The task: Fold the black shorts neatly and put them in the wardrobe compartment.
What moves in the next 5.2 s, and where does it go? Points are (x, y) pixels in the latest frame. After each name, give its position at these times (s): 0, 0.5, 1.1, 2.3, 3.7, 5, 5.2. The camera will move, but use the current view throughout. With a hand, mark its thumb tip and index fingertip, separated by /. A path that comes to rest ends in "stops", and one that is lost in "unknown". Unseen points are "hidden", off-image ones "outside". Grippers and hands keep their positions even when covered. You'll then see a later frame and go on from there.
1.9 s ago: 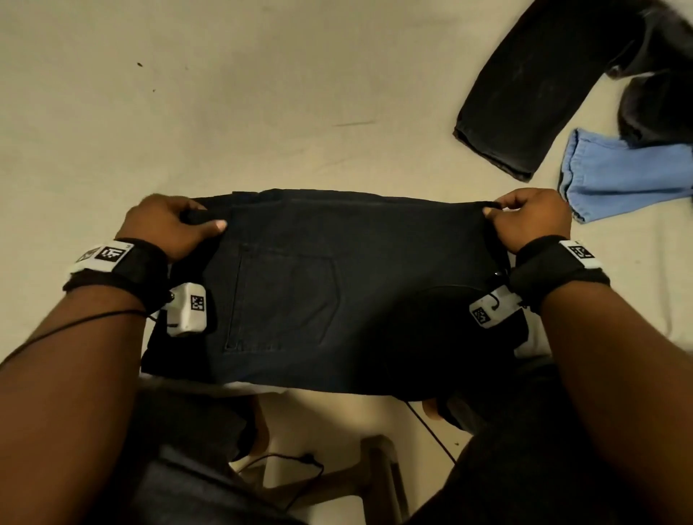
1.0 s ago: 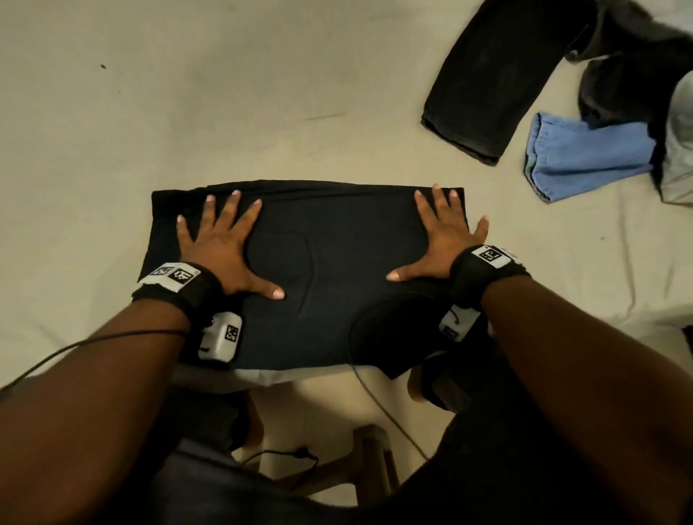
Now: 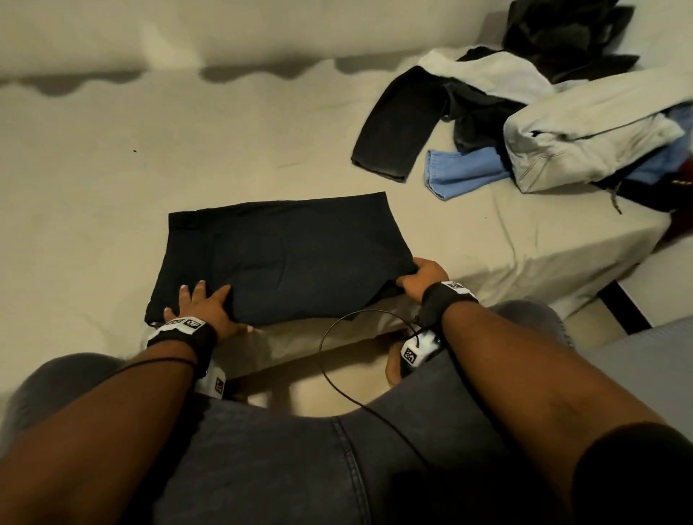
black shorts: (284, 260) (282, 257) (290, 257) (284, 258) (276, 259) (235, 258) (247, 256)
left hand: (251, 326)/(227, 285) (259, 320)/(236, 282) (259, 321)/(238, 282) (333, 331)/(340, 313) (279, 241)/(283, 253) (176, 287)/(168, 282) (172, 262)/(177, 243)
right hand: (400, 280)/(401, 269) (402, 275)/(411, 268) (414, 269)/(411, 272) (408, 284)/(413, 289) (312, 241)/(313, 228) (276, 281)/(286, 276) (255, 317)/(261, 314)

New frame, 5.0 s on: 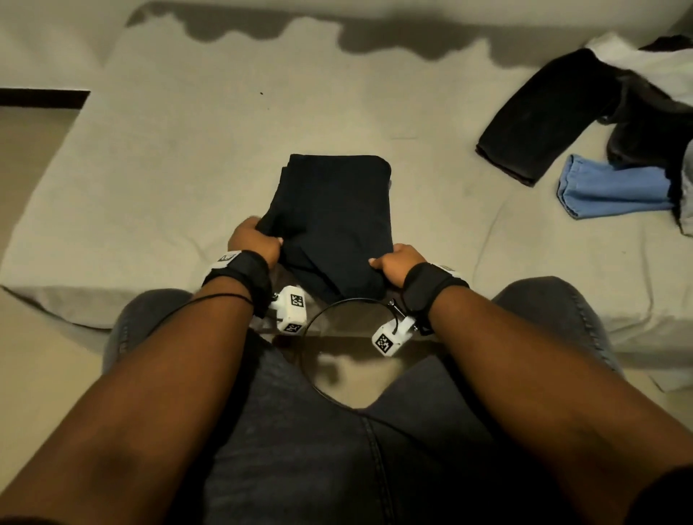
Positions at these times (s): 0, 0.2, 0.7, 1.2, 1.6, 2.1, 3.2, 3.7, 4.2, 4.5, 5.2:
black shorts: (332, 224) (348, 227) (341, 240) (371, 220) (382, 258) (385, 256) (382, 254) (382, 254) (382, 254) (382, 254) (391, 227)
left hand: (277, 240)/(270, 233) (282, 215)/(290, 197) (315, 270)/(275, 257) (303, 250)/(302, 225) (324, 263)/(307, 254) (337, 222)/(330, 226) (371, 271)/(349, 235) (385, 253)/(366, 199) (360, 246)/(341, 204) (372, 287)/(357, 227) (325, 241)/(324, 237)
right hand: (369, 260)/(379, 257) (345, 292)/(350, 290) (411, 235)/(437, 216) (433, 240)/(442, 237) (448, 270)/(467, 269) (444, 234)/(448, 231) (393, 311)/(418, 248) (382, 260)/(411, 204) (416, 248)/(444, 209) (420, 274)/(452, 230) (466, 257)/(466, 247)

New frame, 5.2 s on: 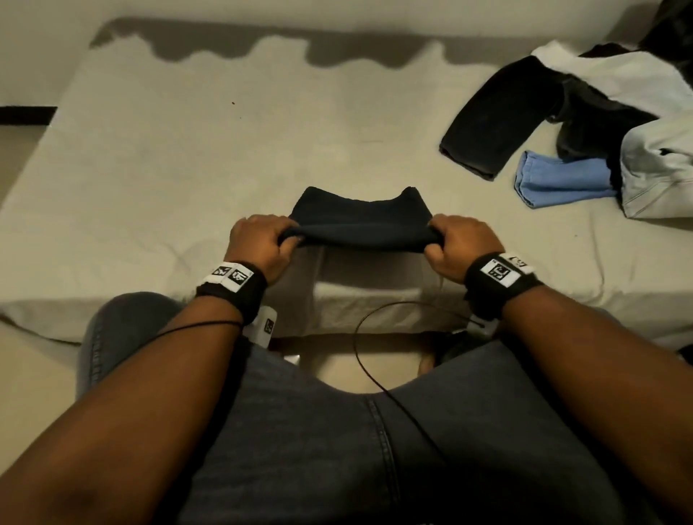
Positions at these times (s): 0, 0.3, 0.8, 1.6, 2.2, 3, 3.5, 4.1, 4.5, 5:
black shorts: (362, 222) (379, 267) (370, 254) (370, 255) (374, 258) (372, 253) (366, 247) (366, 247) (366, 247) (368, 252)
left hand: (299, 236)/(298, 233) (289, 173)/(286, 189) (327, 247)/(303, 247) (330, 219)/(307, 217) (311, 186)/(305, 203) (320, 185)/(297, 180) (371, 248)/(347, 197) (365, 315)/(361, 239) (338, 343)/(348, 256) (310, 280)/(297, 303)
right hand: (431, 244)/(431, 235) (481, 208)/(471, 194) (423, 238)/(440, 240) (423, 239)/(437, 240) (439, 200)/(440, 211) (435, 196)/(440, 203) (370, 243)/(395, 199) (367, 307)/(378, 240) (376, 337)/(381, 256) (427, 284)/(445, 304)

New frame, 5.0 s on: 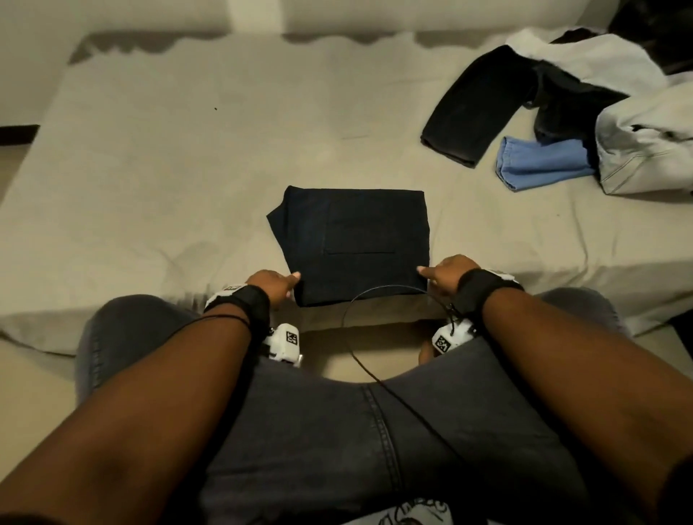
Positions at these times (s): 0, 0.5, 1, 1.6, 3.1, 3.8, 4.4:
black shorts: (356, 244) (355, 243) (355, 243) (356, 247) (359, 253) (358, 249) (360, 170)
left hand: (300, 273)/(289, 296) (308, 279)/(283, 290) (313, 287)/(288, 300) (301, 224)/(297, 240) (298, 180)/(283, 181) (309, 203)/(295, 198) (292, 198)/(295, 182)
right hand: (415, 269)/(434, 287) (419, 280)/(436, 279) (420, 285)/(435, 281) (421, 226)/(423, 234) (408, 183)/(419, 189) (396, 204)/(402, 199) (432, 196)/(443, 177)

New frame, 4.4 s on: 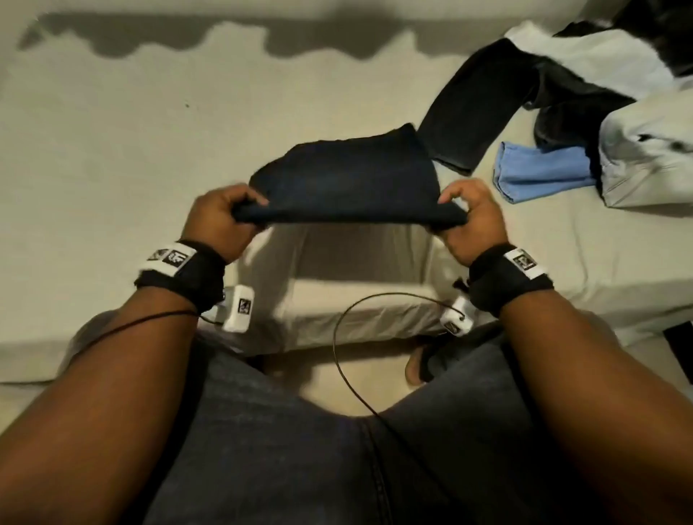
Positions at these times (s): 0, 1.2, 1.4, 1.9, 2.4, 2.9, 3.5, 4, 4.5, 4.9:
black shorts: (346, 186) (339, 250) (338, 250) (339, 247) (338, 246) (342, 247) stops
left hand: (268, 222)/(270, 207) (275, 293)/(259, 288) (272, 295)/(253, 304) (275, 293)/(264, 302) (270, 291)/(258, 299) (266, 281)/(246, 296) (275, 212)/(269, 217) (285, 217)/(272, 224) (291, 182)/(287, 188) (306, 187)/(290, 190)
right hand: (426, 221)/(438, 202) (414, 285)/(427, 292) (421, 283)/(427, 290) (413, 282)/(419, 282) (416, 275)/(422, 275) (424, 262)/(432, 266) (405, 217)/(412, 226) (401, 214)/(413, 215) (393, 182)/(393, 184) (397, 174)/(401, 184)

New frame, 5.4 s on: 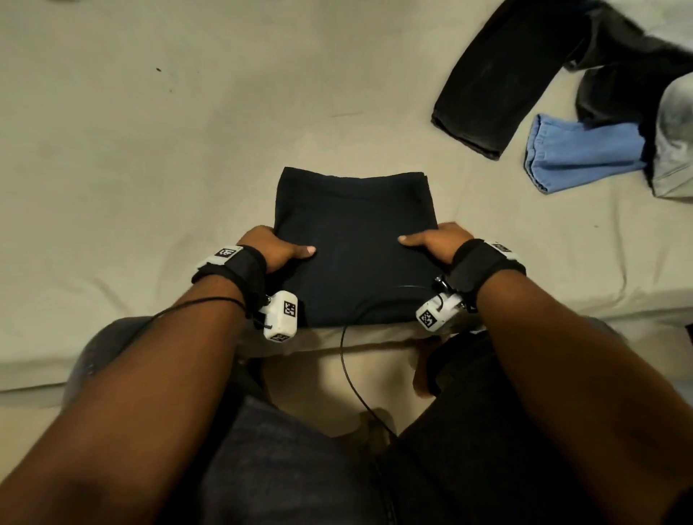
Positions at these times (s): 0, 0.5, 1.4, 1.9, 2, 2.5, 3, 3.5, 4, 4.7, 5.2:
black shorts: (354, 249) (349, 172) hidden hidden hidden hidden hidden hidden hidden hidden hidden
left hand: (316, 245)/(291, 241) (303, 168)/(289, 161) unknown
right hand: (392, 239)/(409, 242) (408, 162)/(410, 147) unknown

